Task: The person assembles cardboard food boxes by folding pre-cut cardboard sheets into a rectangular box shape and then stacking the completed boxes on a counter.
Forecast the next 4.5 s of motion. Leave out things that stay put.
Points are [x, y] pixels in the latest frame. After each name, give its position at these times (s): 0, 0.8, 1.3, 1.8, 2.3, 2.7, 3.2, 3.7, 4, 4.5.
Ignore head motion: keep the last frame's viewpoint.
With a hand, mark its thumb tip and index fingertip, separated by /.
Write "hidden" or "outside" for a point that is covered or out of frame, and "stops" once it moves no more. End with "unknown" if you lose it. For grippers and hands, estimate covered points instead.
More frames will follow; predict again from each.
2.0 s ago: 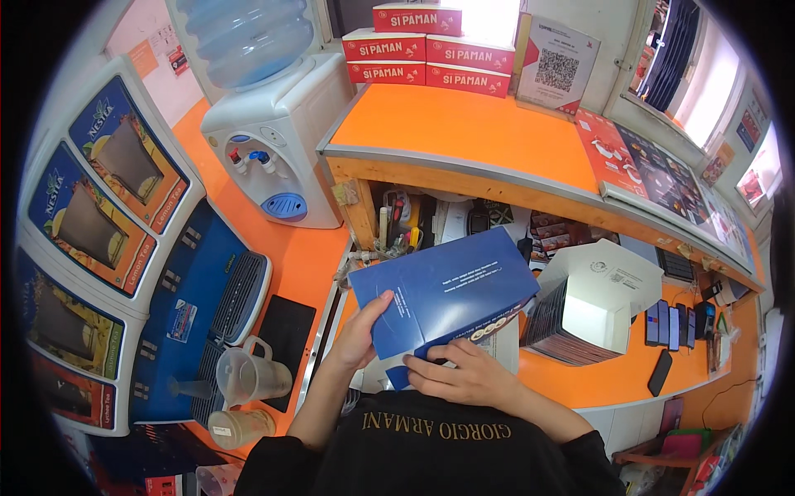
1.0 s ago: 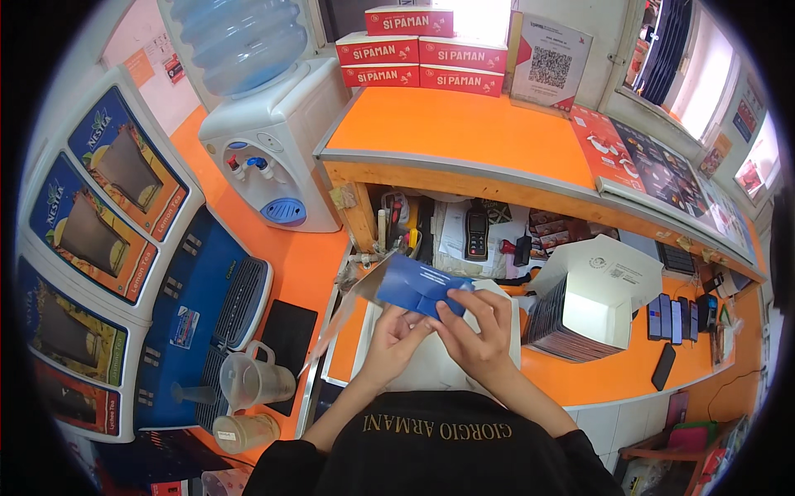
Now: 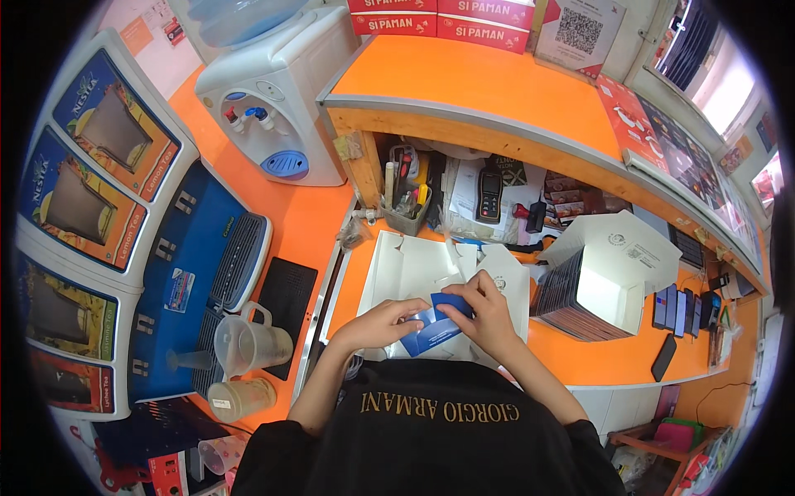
blue cardboard food box with white interior: [440, 316] [464, 295] [583, 275] [659, 278] [648, 270] [638, 267] [635, 272] [639, 274] stops
left hand: [423, 325]/[429, 315] [468, 331]/[471, 291] [498, 338]/[482, 232] [594, 321]/[604, 239] [592, 288]/[585, 246] [568, 284]/[575, 236] [575, 289]/[575, 235] [576, 286]/[580, 234] [575, 291]/[579, 238] [568, 293]/[576, 242]
right hand: [446, 308]/[449, 290] [455, 332]/[510, 259] [554, 365]/[603, 299] [667, 298]/[663, 282] [658, 291]/[656, 273] [643, 309]/[648, 282] [639, 330]/[644, 290] [640, 301]/[650, 283] [644, 298]/[649, 280] [642, 302]/[643, 285]

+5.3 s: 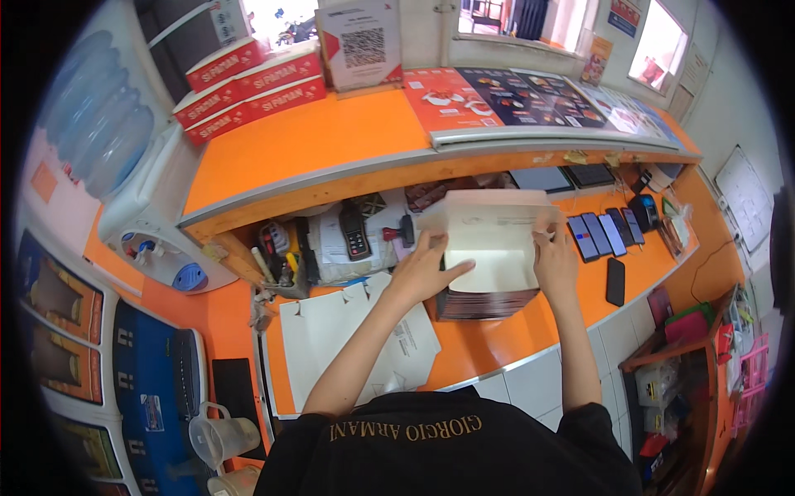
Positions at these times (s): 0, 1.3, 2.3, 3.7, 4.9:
blue cardboard food box with white interior: [348, 337] [314, 315] [279, 308] [333, 332] [357, 334]
left hand: [461, 274]/[440, 234] [228, 323]/[258, 308] [294, 300]/[295, 286] [323, 365]/[327, 356] [367, 394]/[376, 388]
right hand: [535, 247]/[533, 231] [406, 380]/[377, 375] [310, 334]/[304, 306] [336, 343]/[321, 320] [392, 311]/[410, 275]

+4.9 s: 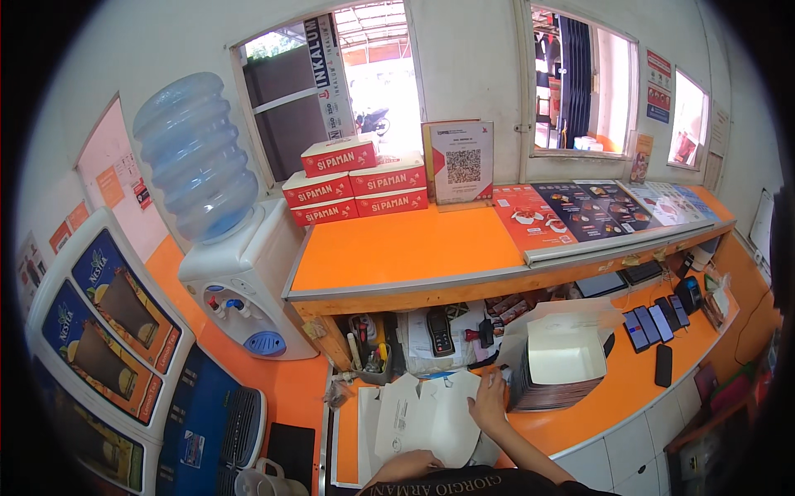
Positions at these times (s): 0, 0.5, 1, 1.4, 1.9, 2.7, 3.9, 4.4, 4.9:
blue cardboard food box with white interior: [432, 419] [416, 410] [385, 410] [380, 397] [403, 394] [422, 424] [424, 415] [422, 382] [429, 385]
left hand: [434, 472]/[442, 469] [392, 401]/[418, 398] [385, 403]/[393, 396] [406, 410]/[405, 399] [406, 409]/[403, 394] [419, 442]/[424, 425] [421, 426]/[420, 419] [377, 430]/[327, 375] [381, 438]/[366, 383]
right hand: [468, 401]/[488, 370] [454, 424]/[444, 405] [419, 452]/[419, 429] [423, 433]/[423, 413] [423, 424]/[425, 413] [440, 411]/[435, 397] [420, 454]/[415, 403] [458, 434]/[490, 357] [466, 427]/[490, 364]

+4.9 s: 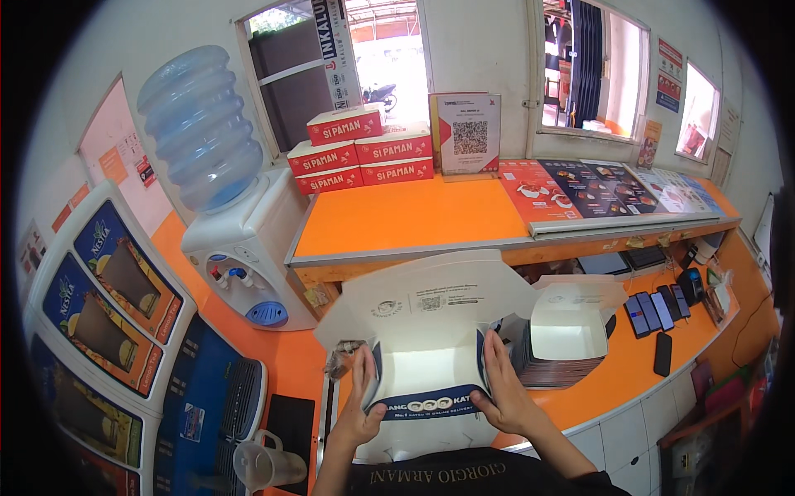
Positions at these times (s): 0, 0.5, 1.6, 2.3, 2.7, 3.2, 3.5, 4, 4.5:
blue cardboard food box with white interior: [429, 353] [419, 390] [524, 337] [567, 317] [562, 319] [558, 319] [554, 317] [557, 320] [557, 326]
left hand: [379, 407]/[366, 351] [357, 390]/[376, 387] [455, 316]/[466, 317] [532, 343]/[522, 309] [528, 344]/[519, 305] [522, 345]/[516, 304] [513, 337]/[513, 294] [515, 337]/[518, 295] [511, 347]/[518, 302]
right hand: [465, 399]/[491, 334] [488, 363]/[469, 364] [585, 340]/[578, 327] [605, 309]/[601, 303] [600, 330]/[601, 310] [598, 340]/[589, 314] [586, 338]/[578, 317] [596, 319]/[597, 311] [598, 332]/[598, 315]

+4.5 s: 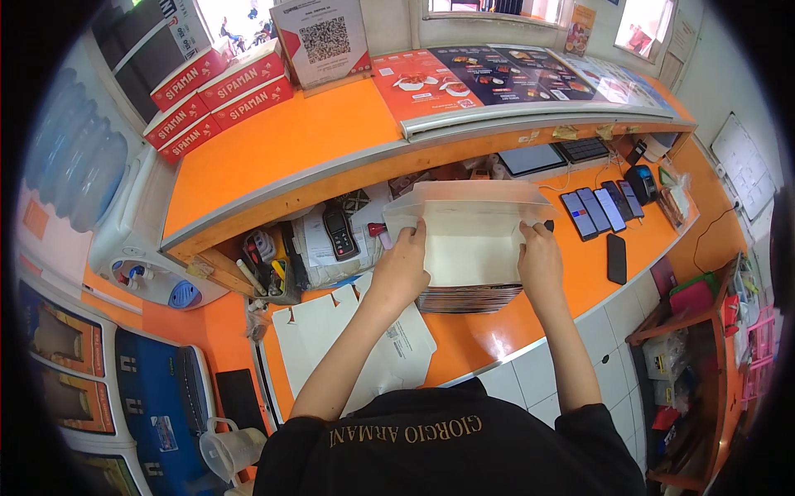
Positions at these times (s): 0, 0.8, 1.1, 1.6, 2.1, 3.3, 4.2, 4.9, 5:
blue cardboard food box with white interior: [354, 345] [354, 345] [354, 345] [354, 345] [350, 349] [236, 326] [256, 313] [289, 354] [288, 354]
left hand: [418, 275]/[417, 219] [423, 278]/[412, 228] [362, 332]/[352, 318] [360, 373]/[350, 356] [348, 360]/[347, 351] [277, 318]/[281, 305] [312, 334]/[308, 314] [311, 379]/[314, 368] [311, 378]/[314, 369]
right hand: [528, 246]/[526, 224] [521, 248]/[521, 229] [398, 341]/[409, 318] [393, 319]/[424, 286] [372, 324]/[370, 294] [303, 368]/[286, 342] [316, 331]/[307, 323] [332, 372]/[326, 365] [333, 369]/[327, 364]

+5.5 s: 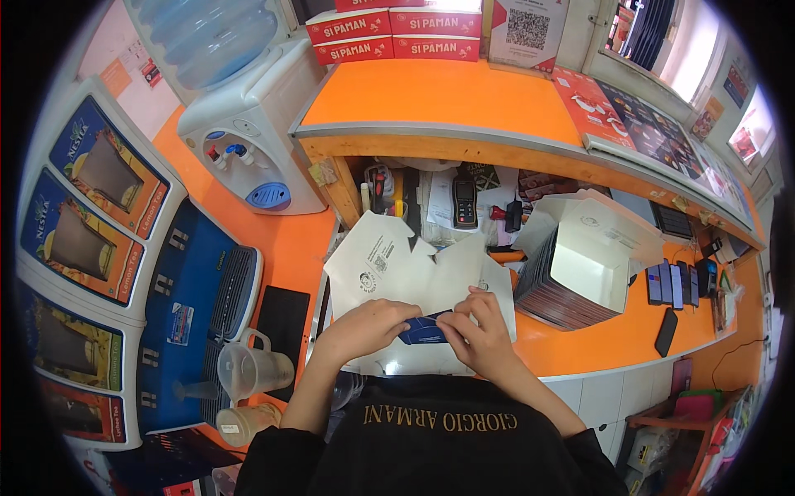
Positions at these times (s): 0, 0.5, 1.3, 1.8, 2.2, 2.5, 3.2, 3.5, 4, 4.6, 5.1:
blue cardboard food box with white interior: [420, 290] [430, 303] [399, 286] [403, 262] [416, 271] [410, 304] [414, 322] [415, 322] [423, 307] [521, 277] [616, 257]
left hand: [410, 327]/[417, 319] [415, 361]/[430, 356] [399, 276]/[404, 261] [421, 284]/[423, 260] [421, 312]/[431, 281] [416, 339]/[424, 328] [401, 336]/[409, 328] [402, 334]/[411, 326] [418, 319]/[420, 306] [459, 341]/[437, 228] [576, 297]/[575, 215]
right hand: [443, 326]/[445, 320] [463, 298]/[490, 274] [434, 350]/[437, 331] [441, 316]/[443, 303] [450, 300]/[447, 293] [448, 319]/[437, 304] [422, 333]/[419, 307] [422, 323]/[418, 301] [419, 345]/[426, 289] [542, 362]/[599, 279] [668, 272]/[659, 253]

